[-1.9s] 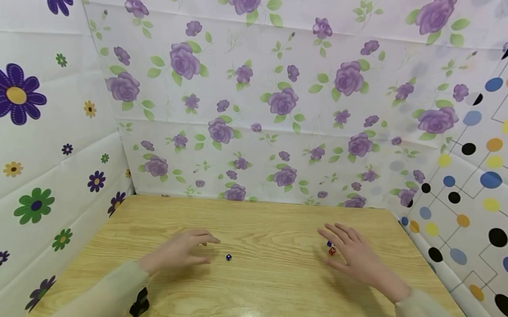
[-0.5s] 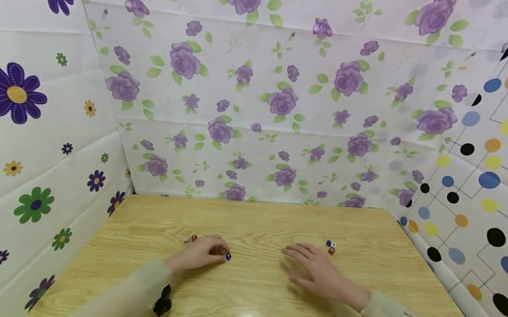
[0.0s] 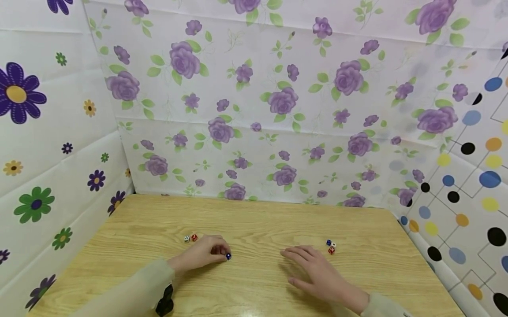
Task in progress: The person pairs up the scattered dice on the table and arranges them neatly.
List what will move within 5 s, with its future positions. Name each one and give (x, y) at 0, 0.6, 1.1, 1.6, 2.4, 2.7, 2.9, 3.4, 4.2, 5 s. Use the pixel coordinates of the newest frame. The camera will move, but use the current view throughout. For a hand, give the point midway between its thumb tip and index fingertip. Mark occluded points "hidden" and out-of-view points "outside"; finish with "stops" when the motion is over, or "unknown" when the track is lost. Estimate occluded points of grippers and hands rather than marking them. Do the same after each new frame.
blue die: (229, 256) (230, 259) (239, 269) (245, 275) (252, 280) (254, 281) stops
left hand: (227, 254) (228, 257) (237, 267) (243, 273) (249, 279) (250, 279) (251, 280) stops
right hand: (280, 261) (277, 262) (274, 263) (268, 266) (257, 275) (255, 278) (256, 279) (255, 280) (255, 281) (260, 275)

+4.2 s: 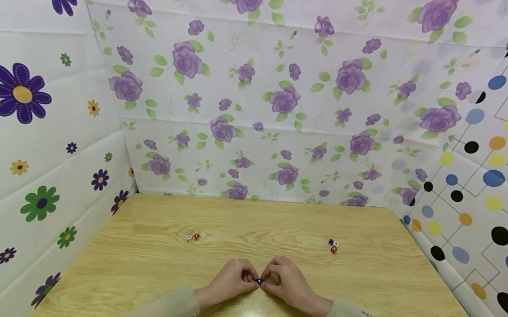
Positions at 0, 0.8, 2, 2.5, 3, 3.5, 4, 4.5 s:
blue die: (331, 241) (331, 241) hidden hidden hidden (315, 245) (310, 250) (302, 257)
right hand: (257, 280) (262, 274) (321, 232) (324, 236) (321, 239) (309, 244) (304, 248) (297, 255)

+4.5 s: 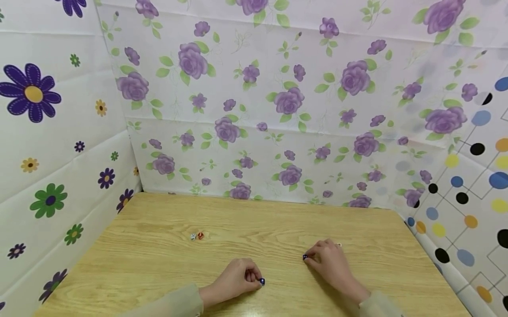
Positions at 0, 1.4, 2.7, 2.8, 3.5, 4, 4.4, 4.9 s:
blue die: (305, 257) (270, 280) stops
left hand: (259, 279) (259, 278) (258, 278) (258, 278) (258, 279) (249, 259) (234, 248) (200, 230)
right hand: (300, 256) (266, 279) stops

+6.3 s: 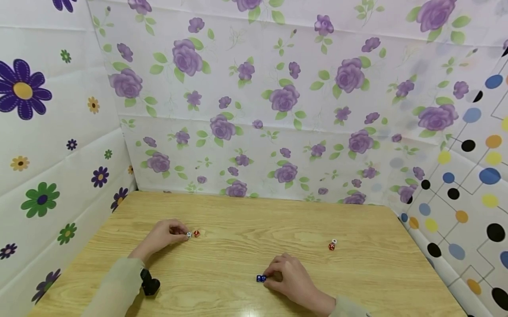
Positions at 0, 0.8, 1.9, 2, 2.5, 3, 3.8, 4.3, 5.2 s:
white die: (189, 234) (197, 240) (228, 252) (231, 253) (246, 258) (253, 261) (256, 262) stops
left hand: (188, 233) (196, 239) (226, 250) (230, 252) (243, 258) (249, 260) (253, 261) stops

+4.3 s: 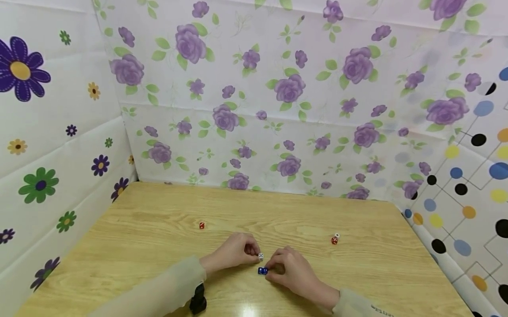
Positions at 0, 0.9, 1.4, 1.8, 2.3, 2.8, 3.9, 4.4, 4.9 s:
white die: (337, 235) (337, 235) (337, 235) (336, 235) (336, 236) (336, 236) (335, 248) (312, 253) (293, 255)
right hand: (262, 270) (263, 269) (286, 248) (310, 233) (327, 227) (331, 232) (328, 246) (307, 250) (288, 253)

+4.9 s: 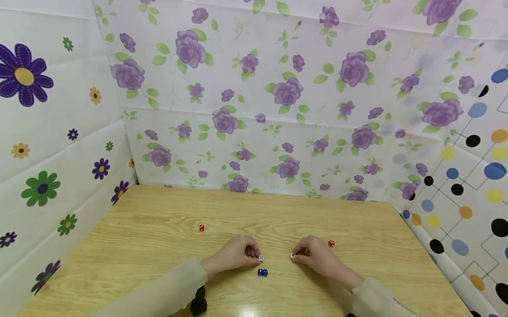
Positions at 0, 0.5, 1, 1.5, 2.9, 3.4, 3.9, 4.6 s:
white die: (293, 256) (282, 257) (274, 259) (268, 259) stops
left hand: (256, 258) (257, 258) (257, 257) (257, 257) (257, 258) (257, 257) (257, 258) (243, 247)
right hand: (288, 254) (278, 256) (269, 257) (264, 258) stops

